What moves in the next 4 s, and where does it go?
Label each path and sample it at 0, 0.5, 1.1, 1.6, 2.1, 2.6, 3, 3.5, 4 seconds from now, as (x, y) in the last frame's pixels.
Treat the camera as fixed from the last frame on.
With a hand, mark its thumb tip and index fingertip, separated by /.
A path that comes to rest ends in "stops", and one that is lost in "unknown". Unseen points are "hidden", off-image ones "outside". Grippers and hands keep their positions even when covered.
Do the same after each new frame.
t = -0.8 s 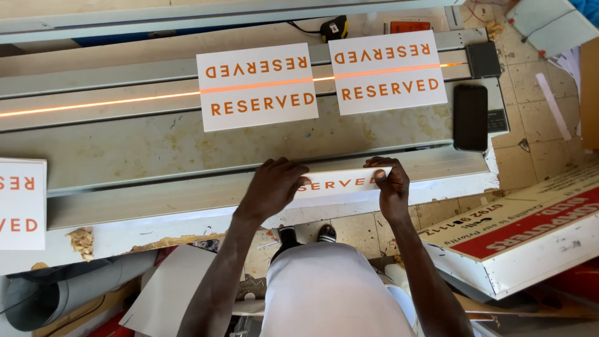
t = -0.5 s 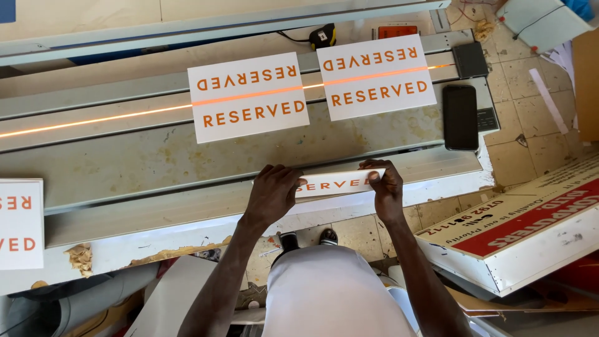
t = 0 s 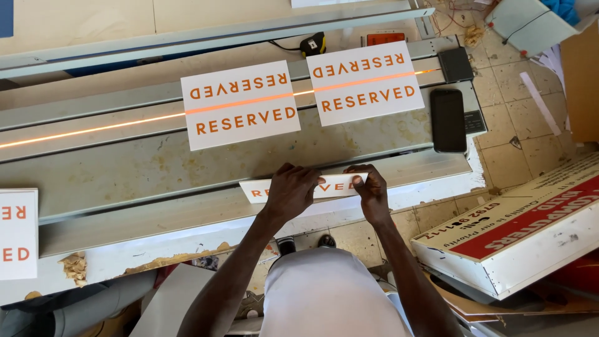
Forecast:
folded white RESERVED sign: (305, 187) (301, 191) (318, 189) (314, 191) (315, 189) (308, 189) (307, 187) (318, 190) (310, 200)
left hand: (319, 180)/(318, 179) (329, 180)/(329, 180) (273, 182)/(272, 178) (264, 182)/(270, 178) (314, 181)/(315, 184) (332, 173)/(333, 177) (333, 167)/(331, 171) (266, 178)/(266, 179) (267, 182)/(261, 182)
right hand: (355, 176)/(349, 175) (340, 182)/(339, 175) (361, 173)/(359, 170) (355, 174)/(353, 172) (354, 174)/(354, 172) (345, 171)/(344, 171) (354, 162)/(346, 170) (362, 158)/(361, 161) (332, 215)/(330, 191)

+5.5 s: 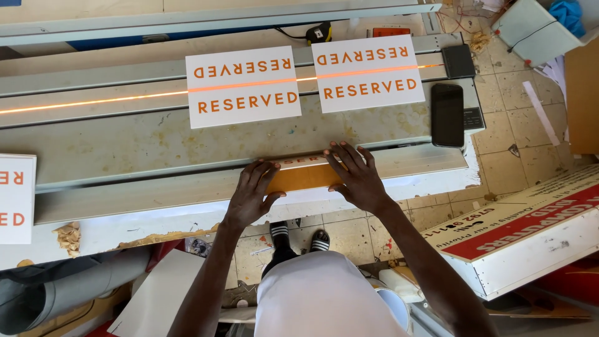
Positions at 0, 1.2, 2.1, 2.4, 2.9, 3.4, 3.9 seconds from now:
folded white RESERVED sign: (301, 171) (310, 174) (310, 174) (309, 173) (309, 173) (310, 174) (314, 175)
left hand: (284, 193)/(281, 167) (312, 194)/(305, 169) (307, 190)/(305, 172) (308, 190)/(307, 177) (308, 190)/(308, 180) (309, 191)/(308, 174) (313, 193)/(308, 173)
right hand: (326, 188)/(324, 154) (343, 185)/(341, 165) (346, 184)/(341, 168) (344, 184)/(340, 171) (345, 184)/(340, 174) (346, 184)/(342, 171) (366, 176)/(363, 157)

